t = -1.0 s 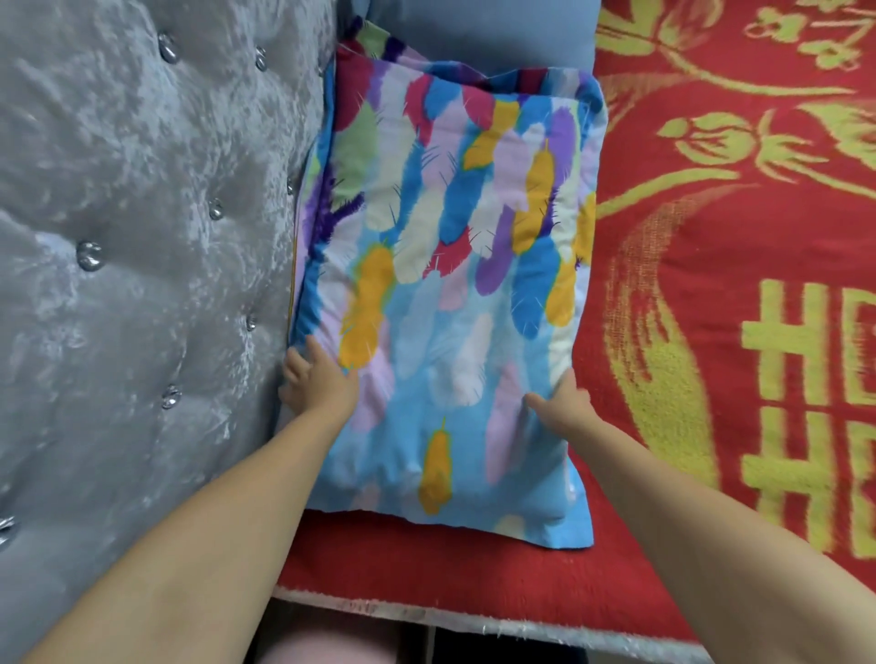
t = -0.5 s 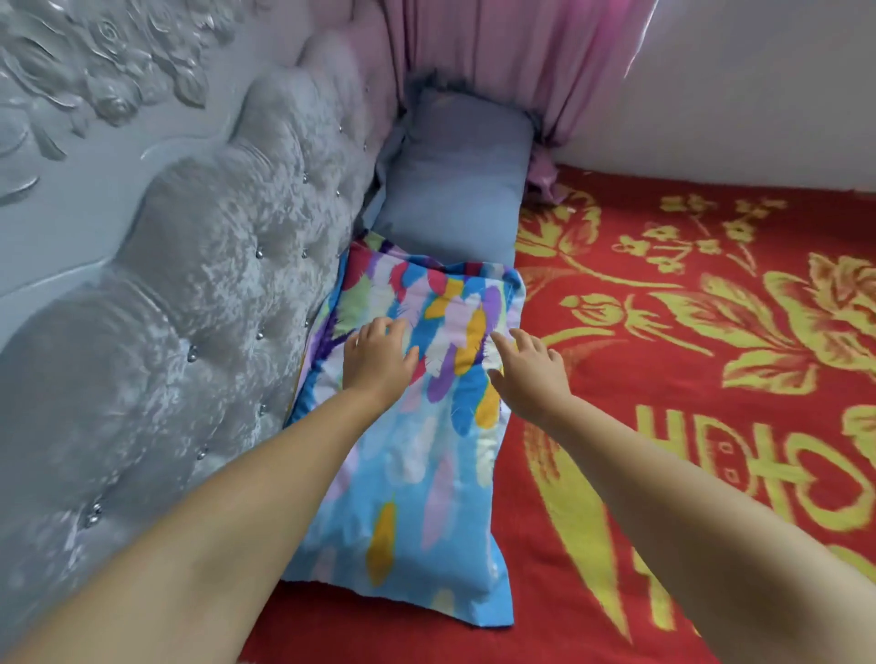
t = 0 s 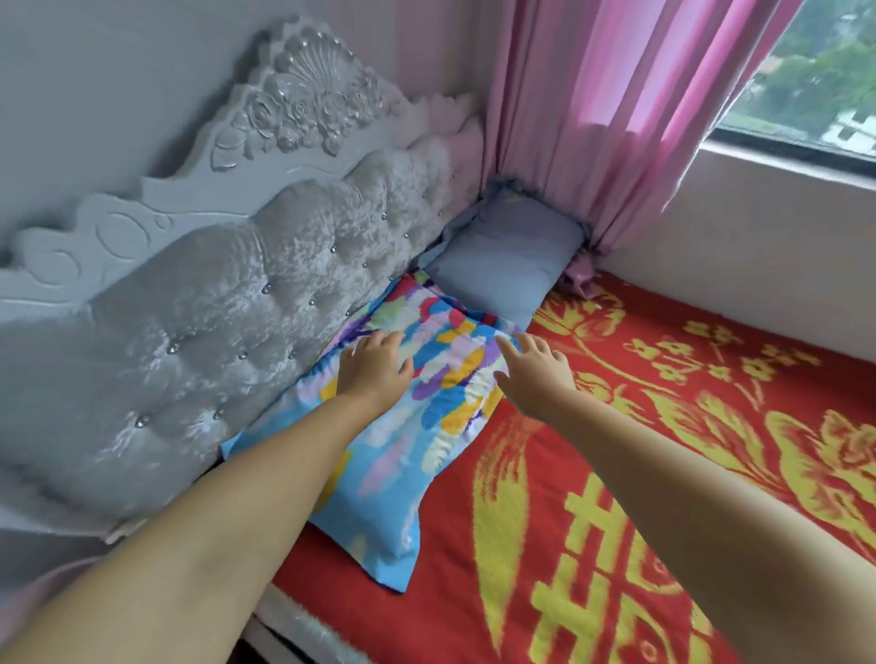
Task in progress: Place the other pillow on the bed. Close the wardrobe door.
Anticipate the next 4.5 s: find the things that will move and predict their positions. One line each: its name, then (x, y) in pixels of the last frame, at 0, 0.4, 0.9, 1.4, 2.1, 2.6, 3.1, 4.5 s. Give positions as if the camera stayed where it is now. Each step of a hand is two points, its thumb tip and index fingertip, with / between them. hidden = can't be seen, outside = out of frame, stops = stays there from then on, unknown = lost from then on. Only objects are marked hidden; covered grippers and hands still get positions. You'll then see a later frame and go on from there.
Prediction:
left hand: (405, 359)/(400, 335) (309, 478)/(297, 434) outside unknown
right hand: (496, 368)/(499, 331) (439, 459)/(435, 406) outside unknown

